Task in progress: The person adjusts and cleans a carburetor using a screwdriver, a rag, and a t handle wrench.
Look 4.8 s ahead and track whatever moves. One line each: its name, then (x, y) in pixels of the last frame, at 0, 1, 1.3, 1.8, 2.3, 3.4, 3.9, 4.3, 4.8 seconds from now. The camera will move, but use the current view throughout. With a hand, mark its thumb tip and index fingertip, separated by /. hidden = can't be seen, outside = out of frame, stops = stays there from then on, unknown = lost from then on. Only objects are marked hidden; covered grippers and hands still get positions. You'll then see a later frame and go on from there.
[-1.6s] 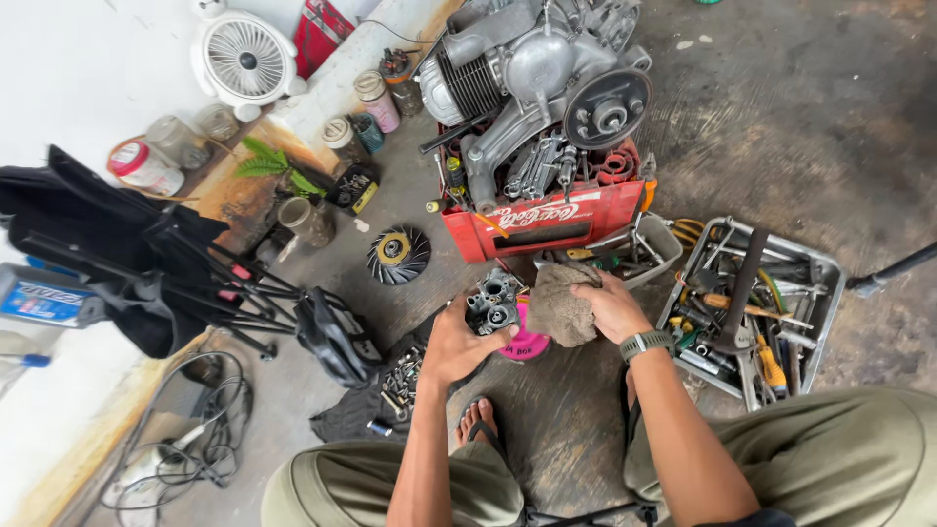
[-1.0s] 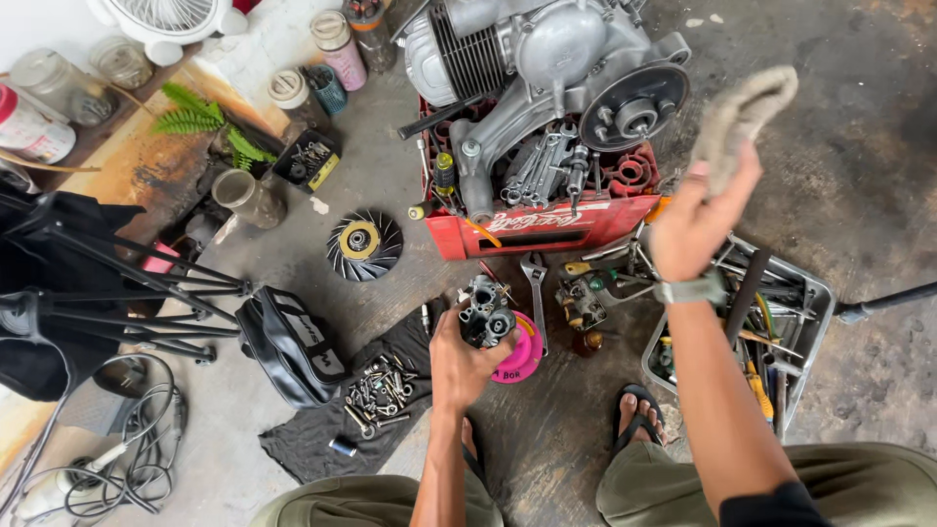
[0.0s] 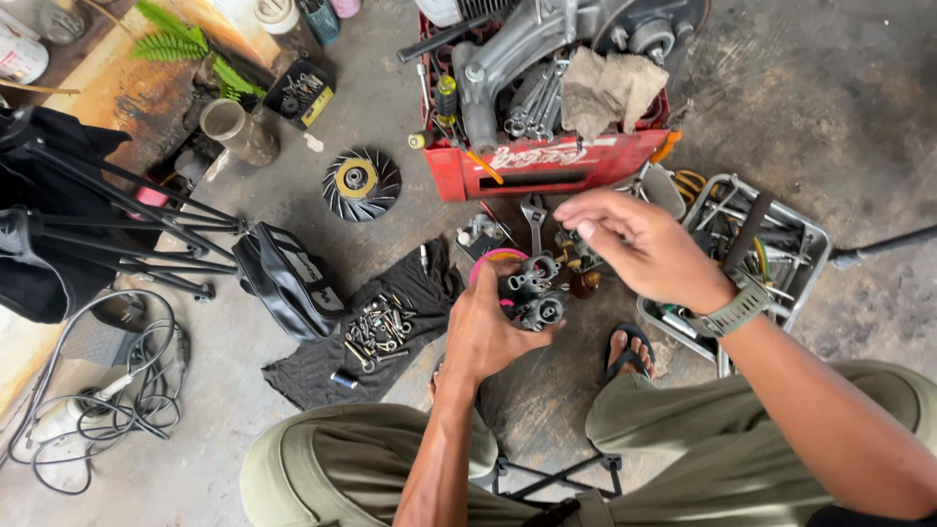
grey metal carburetor: (534, 293) (558, 297) (585, 353) (541, 316) (532, 318) (482, 301) (438, 240) (452, 226) (465, 233)
yellow and black screwdriver: (447, 101) (447, 101) (447, 101) (447, 101) (447, 101) (447, 101) (449, 87) (442, 79) (550, 47)
left hand: (558, 332)/(516, 269) (543, 317)/(534, 261) (551, 339)/(577, 313) (507, 311)/(511, 277) (500, 335)/(510, 282) (436, 302)/(447, 286) (394, 256)/(420, 231) (406, 243)/(433, 220) (422, 237)/(444, 211)
right hand: (584, 226)/(555, 208) (584, 262)/(570, 257) (586, 308)/(576, 315) (570, 278)/(603, 307) (568, 282)/(595, 311) (476, 145)/(478, 124) (438, 100)/(455, 67) (430, 85)/(443, 67) (583, 21)/(589, 13)

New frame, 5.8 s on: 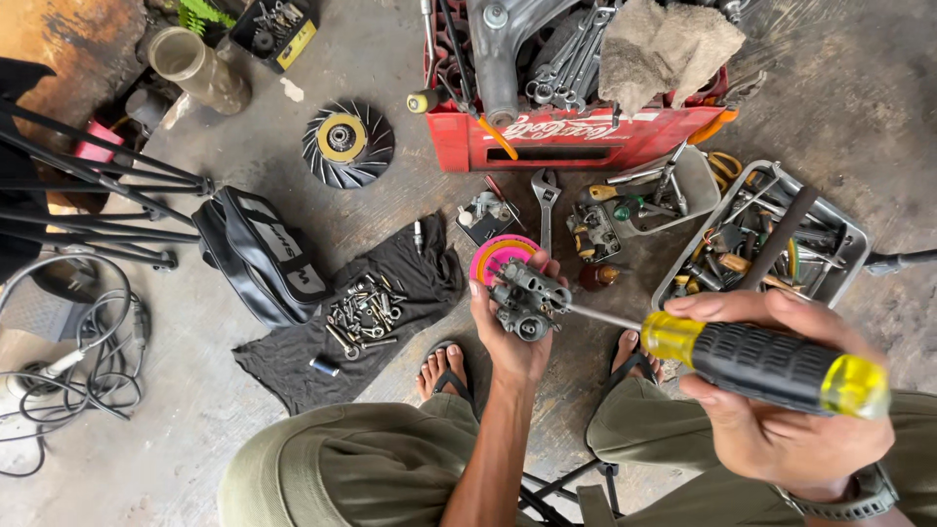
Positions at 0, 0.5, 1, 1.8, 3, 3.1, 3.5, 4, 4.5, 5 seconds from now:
yellow and black screwdriver: (732, 354) (701, 338) (693, 333) (667, 332) (650, 308) (652, 306) (648, 308) (656, 308) (654, 311) (664, 306)
left hand: (473, 286)/(538, 256) (473, 278)/(529, 253) (475, 274)/(534, 253) (481, 275)/(544, 261) (489, 277)/(552, 272) stops
right hand: (702, 384)/(786, 306) (678, 363)/(749, 276) (675, 360)/(732, 274) (654, 372)/(718, 350) (677, 342)/(709, 294) (687, 340)/(707, 282) (667, 349)/(679, 303) (682, 335)/(709, 290) (656, 352)/(681, 307) (696, 330)/(730, 278)

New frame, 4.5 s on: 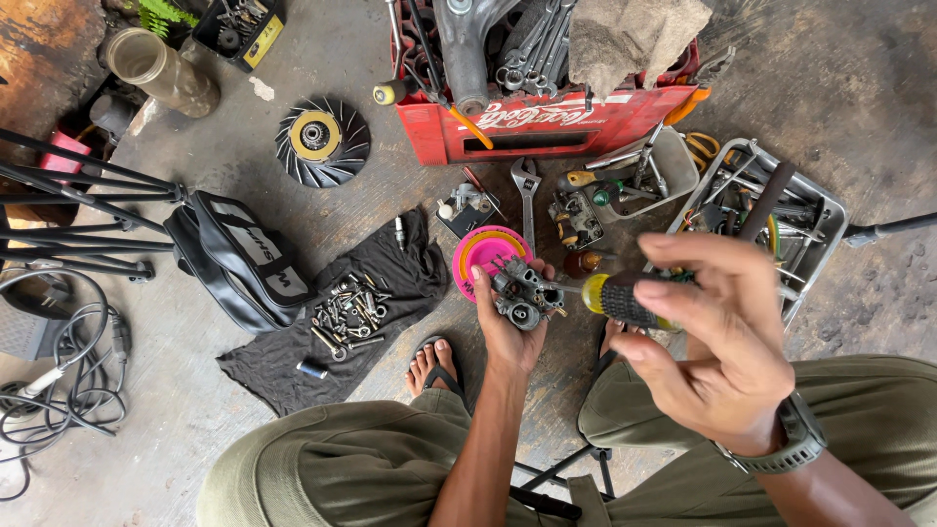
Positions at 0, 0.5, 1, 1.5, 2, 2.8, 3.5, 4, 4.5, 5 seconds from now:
yellow and black screwdriver: (618, 297) (626, 291) (621, 299) (631, 291) (626, 301) (643, 318) (648, 323) (643, 322) (636, 330) (645, 318)
right hand: (625, 338)/(647, 292) (663, 314)/(691, 260) (619, 340)/(662, 285) (663, 320)/(704, 262) (615, 345)/(662, 283) (673, 348)/(687, 307) (681, 354)/(679, 288) (670, 349)/(668, 304) (621, 366)/(658, 322) (681, 345)/(695, 295)

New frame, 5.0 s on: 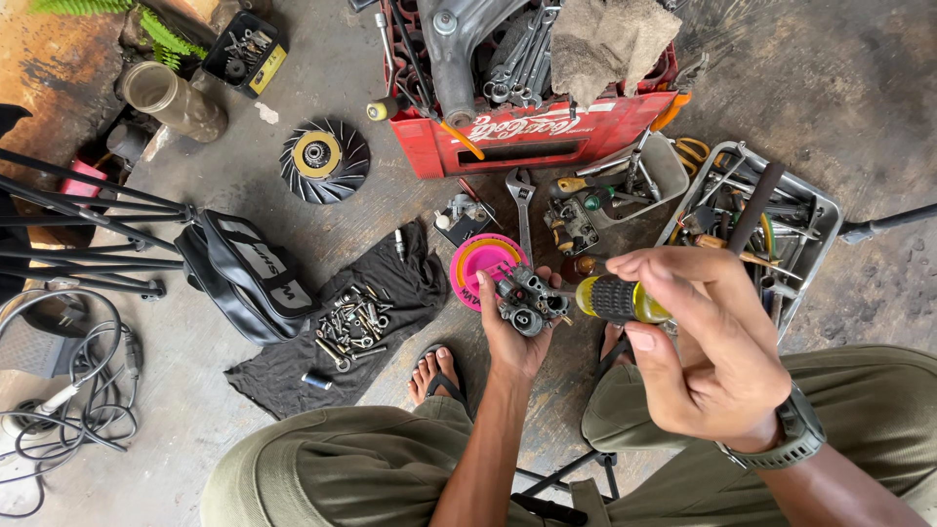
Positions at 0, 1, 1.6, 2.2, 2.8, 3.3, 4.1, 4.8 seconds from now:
yellow and black screwdriver: (609, 297) (610, 303) (607, 302) (607, 309) (608, 300) (608, 302) (627, 263) (635, 213)
left hand: (479, 274)/(539, 272) (480, 274)/(540, 272) (479, 274)/(538, 272) (477, 276)/(537, 270) (474, 277)/(533, 268) (476, 276)/(537, 269) (475, 277)/(535, 272) (469, 279)/(511, 273)
right hand: (644, 321)/(650, 271) (608, 326)/(632, 277) (598, 332)/(636, 283) (603, 353)/(627, 299) (629, 325)/(677, 266) (629, 344)/(642, 286) (629, 279)/(658, 216) (667, 204)/(707, 131)

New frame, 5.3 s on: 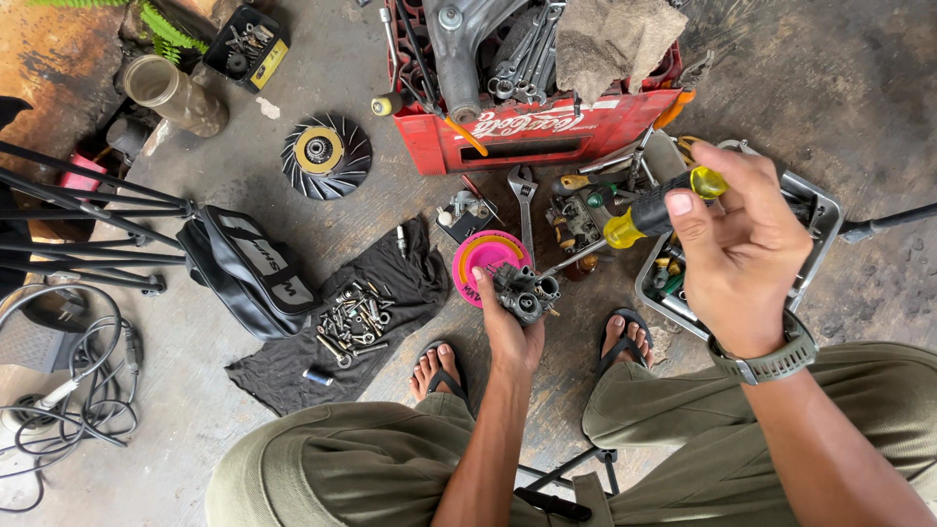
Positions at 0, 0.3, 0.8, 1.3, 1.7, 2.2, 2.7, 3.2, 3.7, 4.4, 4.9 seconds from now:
right hand: (680, 193)/(699, 151) (676, 194)/(699, 156) (694, 196)/(710, 137) (679, 204)/(709, 140) (698, 206)/(697, 146) (681, 210)/(732, 138) (670, 211)/(693, 167) (682, 211)/(683, 172) (654, 224)/(684, 177) (666, 220)/(700, 147) (657, 223)/(681, 176)

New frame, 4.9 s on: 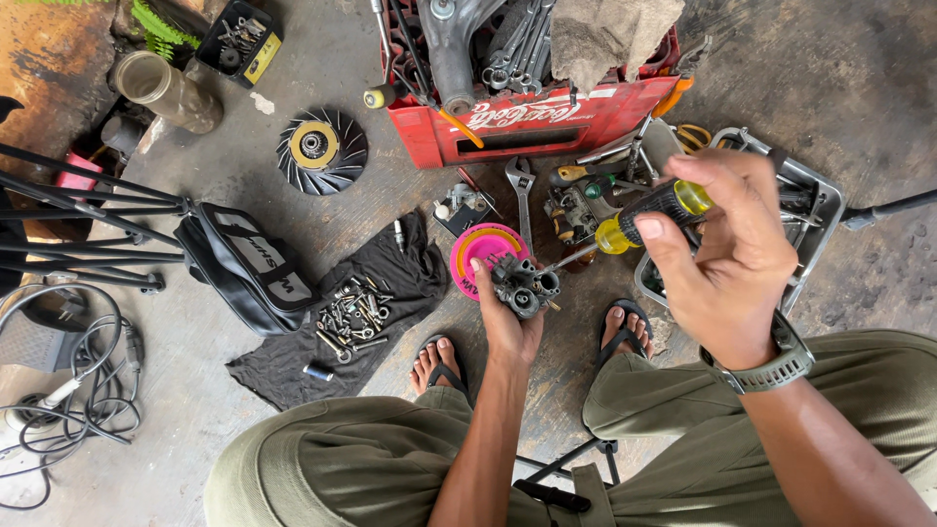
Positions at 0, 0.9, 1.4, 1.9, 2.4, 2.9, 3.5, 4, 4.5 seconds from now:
right hand: (650, 213)/(675, 165) (670, 201)/(713, 130) (652, 212)/(673, 168) (680, 215)/(716, 137) (651, 223)/(666, 180) (670, 220)/(714, 141) (662, 219)/(695, 152) (670, 211)/(683, 166) (671, 215)/(696, 142)

